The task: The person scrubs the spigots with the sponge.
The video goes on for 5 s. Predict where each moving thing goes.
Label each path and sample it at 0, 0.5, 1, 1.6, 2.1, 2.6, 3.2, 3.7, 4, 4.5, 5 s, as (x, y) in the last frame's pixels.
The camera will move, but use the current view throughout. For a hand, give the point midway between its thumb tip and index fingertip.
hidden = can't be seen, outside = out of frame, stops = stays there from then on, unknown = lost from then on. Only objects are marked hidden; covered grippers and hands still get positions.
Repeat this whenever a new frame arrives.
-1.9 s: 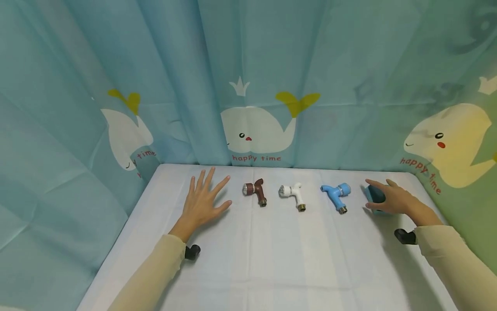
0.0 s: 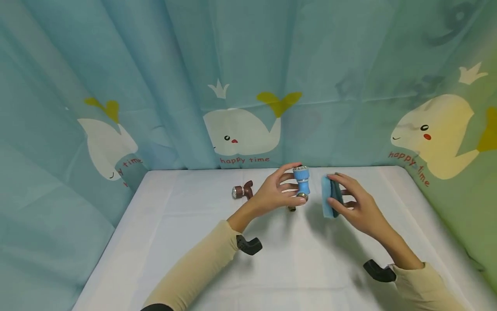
blue sponge with dark scouring pad: (332, 196) (292, 202) (291, 206) (282, 209) (280, 202) (285, 206) (281, 221) (284, 220) (284, 204) (282, 198) (281, 198)
blue spigot: (302, 184) (275, 188) (272, 195) (263, 194) (258, 190) (262, 200) stops
left hand: (303, 182) (276, 187) (271, 197) (261, 195) (255, 190) (260, 200) (263, 204) (267, 208) (268, 205) stops
right hand: (330, 190) (291, 199) (284, 208) (278, 207) (275, 201) (279, 200) (275, 216) (277, 218) (279, 211) (276, 208) (277, 205)

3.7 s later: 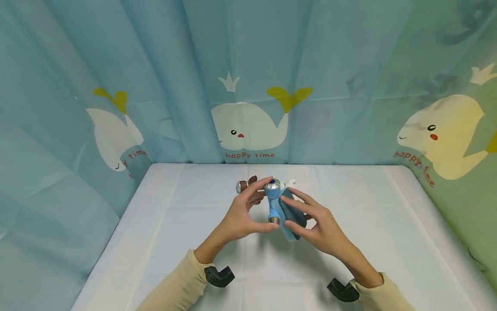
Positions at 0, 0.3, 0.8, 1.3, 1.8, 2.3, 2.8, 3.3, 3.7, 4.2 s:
blue sponge with dark scouring pad: (292, 215) (293, 199) (291, 193) (291, 194) (300, 193) (293, 196) (299, 194) (291, 198) (291, 202) (283, 198)
blue spigot: (273, 200) (274, 201) (273, 199) (272, 198) (273, 202) (274, 212) (275, 214) (272, 202) (268, 193) (267, 193)
left hand: (275, 203) (275, 200) (273, 200) (273, 199) (275, 205) (278, 213) (279, 218) (272, 202) (266, 195) (265, 194)
right hand: (284, 214) (288, 207) (284, 203) (286, 201) (290, 196) (288, 193) (290, 194) (289, 193) (287, 196) (289, 186)

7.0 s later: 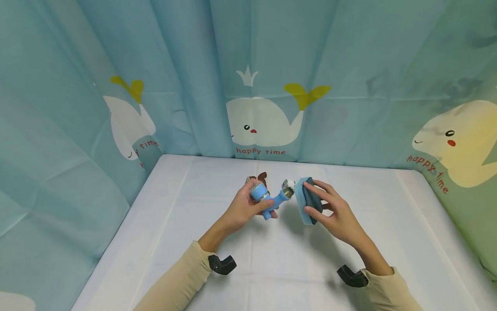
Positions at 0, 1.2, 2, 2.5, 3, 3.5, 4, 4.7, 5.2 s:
blue sponge with dark scouring pad: (308, 200) (288, 194) (290, 201) (293, 201) (292, 193) (285, 206) (288, 183) (301, 182) (303, 184)
blue spigot: (269, 199) (274, 198) (264, 191) (273, 196) (275, 195) (265, 191) (273, 204) (275, 205) (276, 207)
left hand: (270, 195) (270, 193) (260, 189) (266, 194) (268, 192) (264, 191) (274, 202) (277, 208) (276, 208)
right hand: (306, 198) (286, 194) (280, 195) (291, 192) (290, 188) (282, 196) (286, 185) (292, 184) (298, 185)

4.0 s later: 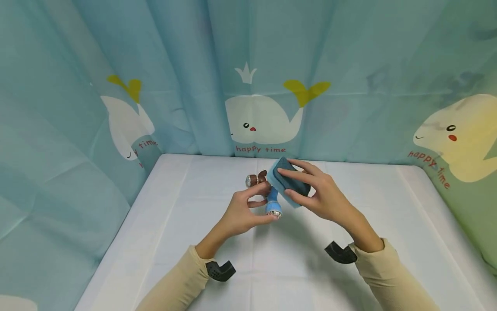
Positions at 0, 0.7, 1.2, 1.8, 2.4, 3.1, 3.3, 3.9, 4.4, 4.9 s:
blue sponge with dark scouring pad: (288, 181) (301, 180) (303, 182) (309, 187) (308, 193) (287, 194) (284, 196) (295, 182) (291, 192) (296, 194)
blue spigot: (273, 203) (275, 204) (276, 206) (269, 197) (268, 201) (269, 208) (272, 213) (278, 207) (277, 204) (272, 189)
left hand: (274, 201) (277, 207) (277, 207) (263, 194) (263, 189) (273, 200) (274, 201) (280, 203) (279, 197) (273, 189)
right hand: (287, 183) (293, 182) (298, 183) (306, 185) (304, 192) (282, 202) (281, 206) (288, 193) (290, 198) (292, 197)

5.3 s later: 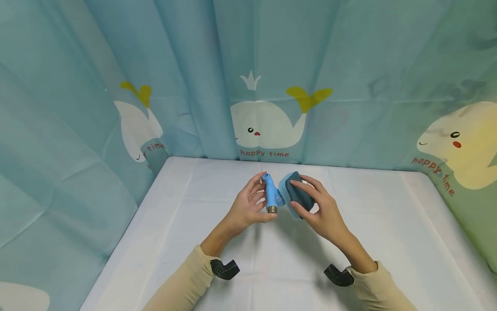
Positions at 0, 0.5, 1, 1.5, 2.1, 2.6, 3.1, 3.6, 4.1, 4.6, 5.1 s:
blue sponge with dark scouring pad: (296, 194) (299, 198) (294, 192) (309, 186) (310, 194) (310, 198) (307, 200) (293, 200) (290, 198) (294, 194) (298, 193)
blue spigot: (272, 193) (277, 198) (270, 184) (274, 182) (268, 192) (263, 191) (271, 195) (272, 195) (271, 196) (271, 194) (275, 194)
left hand: (272, 193) (275, 201) (269, 185) (270, 179) (270, 187) (258, 178) (268, 189) (270, 193) (271, 196) (271, 194) (276, 195)
right hand: (290, 196) (294, 194) (289, 194) (301, 187) (305, 194) (304, 198) (302, 199) (288, 204) (286, 203) (287, 198) (293, 195)

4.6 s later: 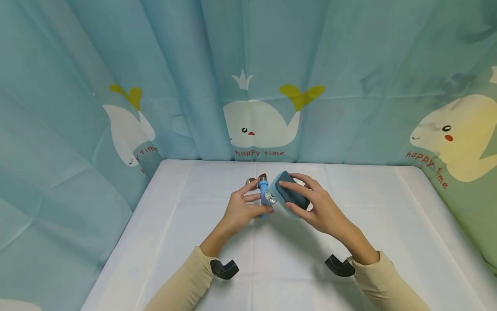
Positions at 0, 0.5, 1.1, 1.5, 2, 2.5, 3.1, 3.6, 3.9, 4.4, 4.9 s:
blue sponge with dark scouring pad: (290, 194) (294, 192) (295, 198) (346, 186) (385, 192) (388, 195) (380, 202) (361, 204) (314, 197) (301, 192) (294, 193)
blue spigot: (266, 195) (269, 195) (270, 190) (300, 190) (339, 186) (343, 190) stops
white spigot: (287, 186) (287, 186) (287, 186) (287, 186) (287, 186) (287, 186) (295, 181) (302, 178) (290, 186) (282, 193) (279, 194)
left hand: (267, 194) (272, 195) (279, 192) (304, 190) (335, 185) (332, 188) (307, 201) (304, 175) (284, 181) (282, 191) (279, 190)
right hand: (283, 197) (289, 195) (292, 198) (346, 181) (384, 186) (388, 190) (379, 195) (360, 197) (314, 198) (295, 198) (290, 200)

